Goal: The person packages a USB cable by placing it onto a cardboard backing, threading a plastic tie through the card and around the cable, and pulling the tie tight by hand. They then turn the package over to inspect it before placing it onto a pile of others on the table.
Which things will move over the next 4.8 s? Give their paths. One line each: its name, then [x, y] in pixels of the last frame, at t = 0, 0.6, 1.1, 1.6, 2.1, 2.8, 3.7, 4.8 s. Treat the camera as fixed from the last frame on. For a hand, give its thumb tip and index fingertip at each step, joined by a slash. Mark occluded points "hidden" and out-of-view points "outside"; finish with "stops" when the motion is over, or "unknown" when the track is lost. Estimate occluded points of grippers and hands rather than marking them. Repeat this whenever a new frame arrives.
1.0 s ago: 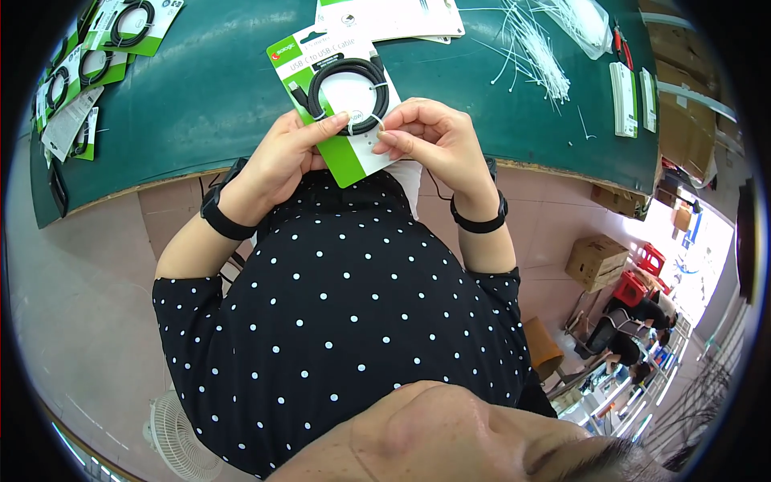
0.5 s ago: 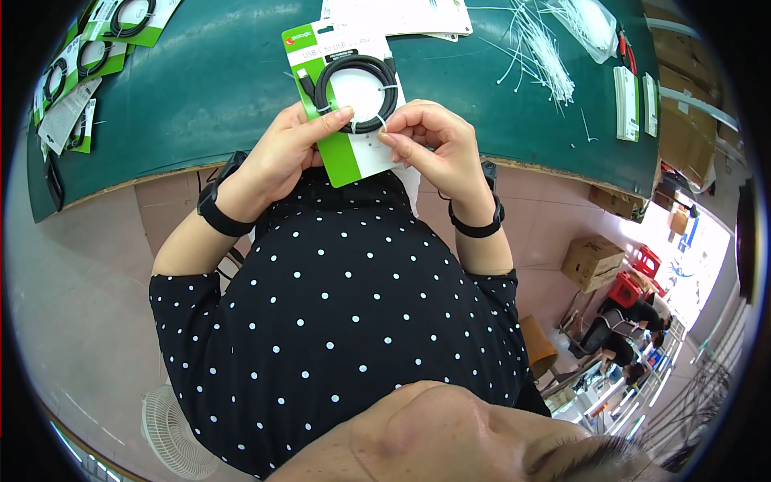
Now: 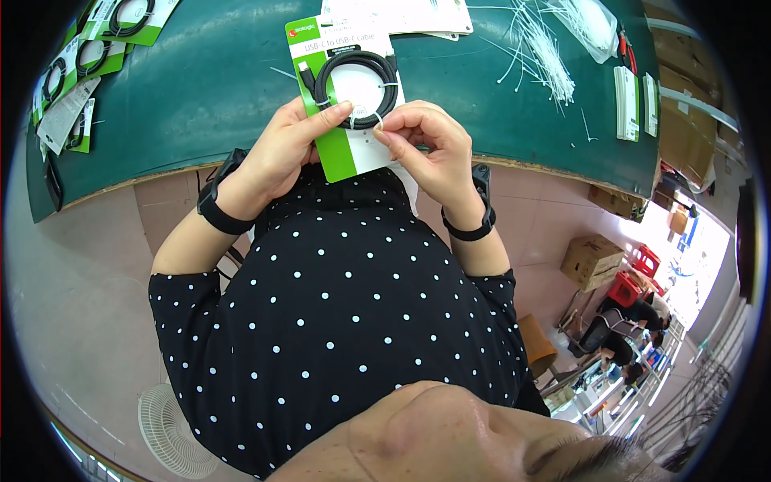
green and white card with coiled black USB cable: [348, 96] [347, 93] [349, 95] [352, 97] [348, 89] [365, 93] [353, 77] [358, 99]
white plastic zip tie: [378, 119] [382, 115] [377, 117] [374, 129] [369, 120] [366, 121] [362, 117] [360, 144]
right hand: [384, 136]/[385, 127] [387, 131]/[390, 121] [383, 134]/[388, 127] [384, 144]/[387, 141] [411, 131]/[418, 120] [392, 140]/[397, 114] [392, 159]/[389, 140] [399, 156]/[408, 156]

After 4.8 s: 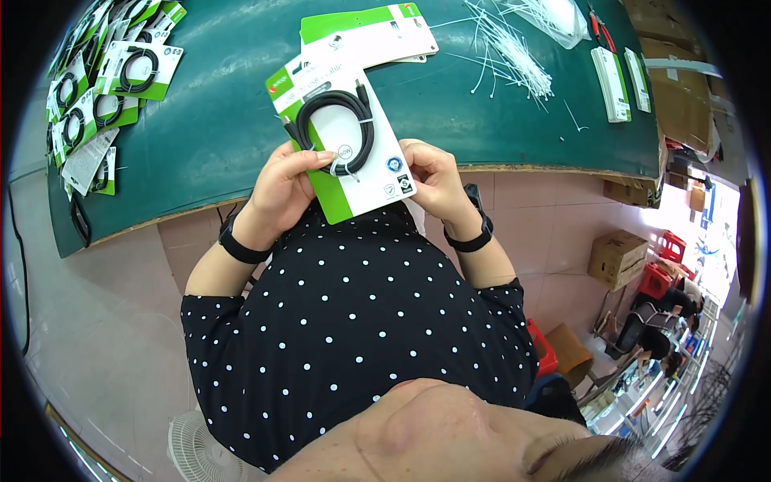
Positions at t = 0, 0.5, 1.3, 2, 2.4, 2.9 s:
green and white card with coiled black USB cable: [341, 133] [339, 146] [363, 178] stops
white plastic zip tie: [351, 172] [351, 189] [367, 226] hidden hidden hidden
left hand: [323, 154]/[336, 133] [331, 176]/[343, 156] [359, 204]/[368, 187] [355, 207]/[365, 188] [355, 209]/[365, 198] [356, 210]/[365, 205]
right hand: [387, 178]/[395, 177] [401, 177]/[397, 164] [378, 174]/[372, 165] [375, 217]/[374, 202] [372, 235]/[375, 221] [373, 236]/[376, 228]

